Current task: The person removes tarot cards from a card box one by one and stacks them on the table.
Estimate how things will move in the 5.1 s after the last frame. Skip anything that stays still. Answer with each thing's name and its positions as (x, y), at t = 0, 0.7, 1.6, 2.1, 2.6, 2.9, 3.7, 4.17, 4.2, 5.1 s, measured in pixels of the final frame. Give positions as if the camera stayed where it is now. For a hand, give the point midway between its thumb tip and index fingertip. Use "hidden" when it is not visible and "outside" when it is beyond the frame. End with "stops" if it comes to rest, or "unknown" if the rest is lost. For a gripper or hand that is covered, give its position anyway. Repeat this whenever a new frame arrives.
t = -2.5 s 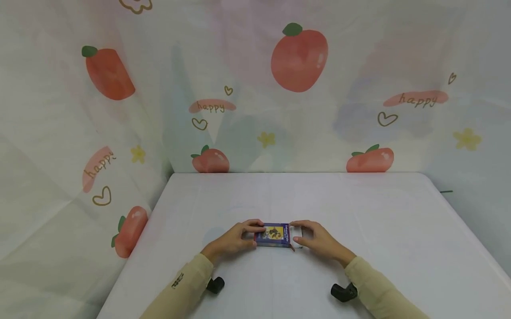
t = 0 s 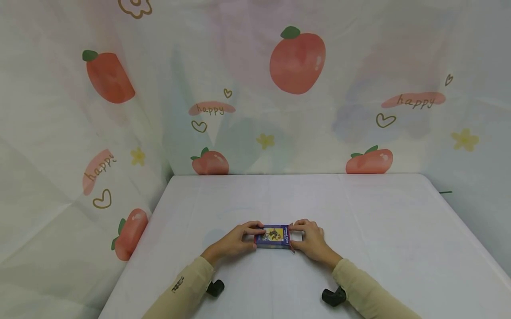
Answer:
red Emperor tarot card: hidden (291, 235) (292, 237) (293, 237) (293, 236) (295, 236) (298, 235) (300, 234) (301, 234) (308, 230)
right hand: (297, 235) (298, 236) (300, 237) (301, 237) (303, 237) (305, 236) (311, 234) (317, 232) (317, 232) (329, 223)

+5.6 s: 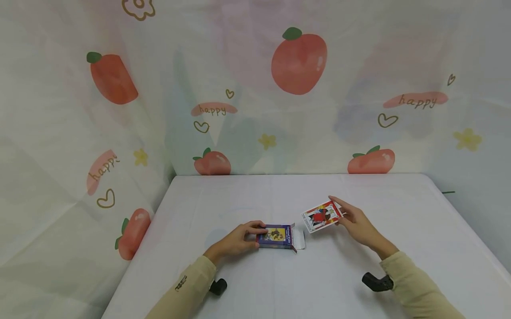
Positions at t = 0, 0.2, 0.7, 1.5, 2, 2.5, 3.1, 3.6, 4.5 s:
red Emperor tarot card: (322, 216) (325, 214) (328, 215) (334, 216) (336, 217) (332, 218) (328, 220) (327, 222) (325, 223)
right hand: (342, 207) (346, 203) (350, 201) (352, 201) (351, 200) (344, 201) (338, 204) (336, 205) (336, 208)

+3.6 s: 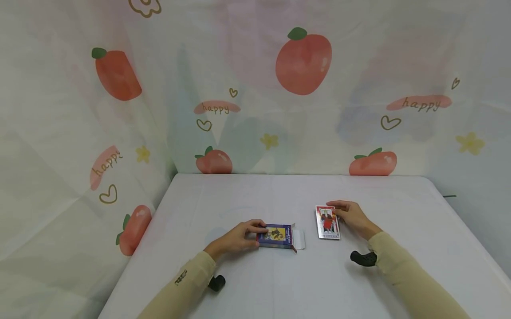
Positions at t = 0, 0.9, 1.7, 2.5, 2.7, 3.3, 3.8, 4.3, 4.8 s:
right hand: (337, 206) (337, 209) (335, 210) (335, 211) (335, 211) (334, 212) (333, 210) (334, 205) (327, 207)

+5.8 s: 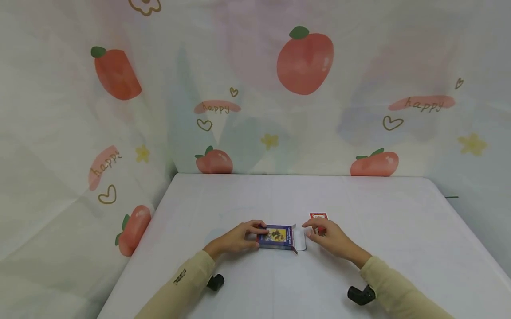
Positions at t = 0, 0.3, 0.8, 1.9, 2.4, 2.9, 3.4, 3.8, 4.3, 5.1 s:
right hand: (313, 230) (309, 233) (304, 237) (301, 240) (301, 240) (300, 240) (302, 240) (306, 240) (312, 239) (314, 233)

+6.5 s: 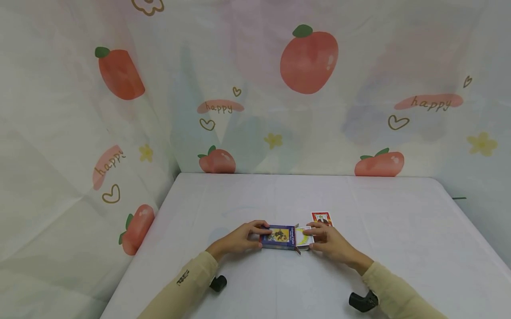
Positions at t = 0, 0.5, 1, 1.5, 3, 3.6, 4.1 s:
tarot card with yellow rainbow: (304, 237) (305, 236) (307, 236) (309, 234) (325, 225) (327, 225) (328, 220)
right hand: (314, 239) (317, 238) (321, 235) (326, 233) (344, 210) (341, 208) (340, 203)

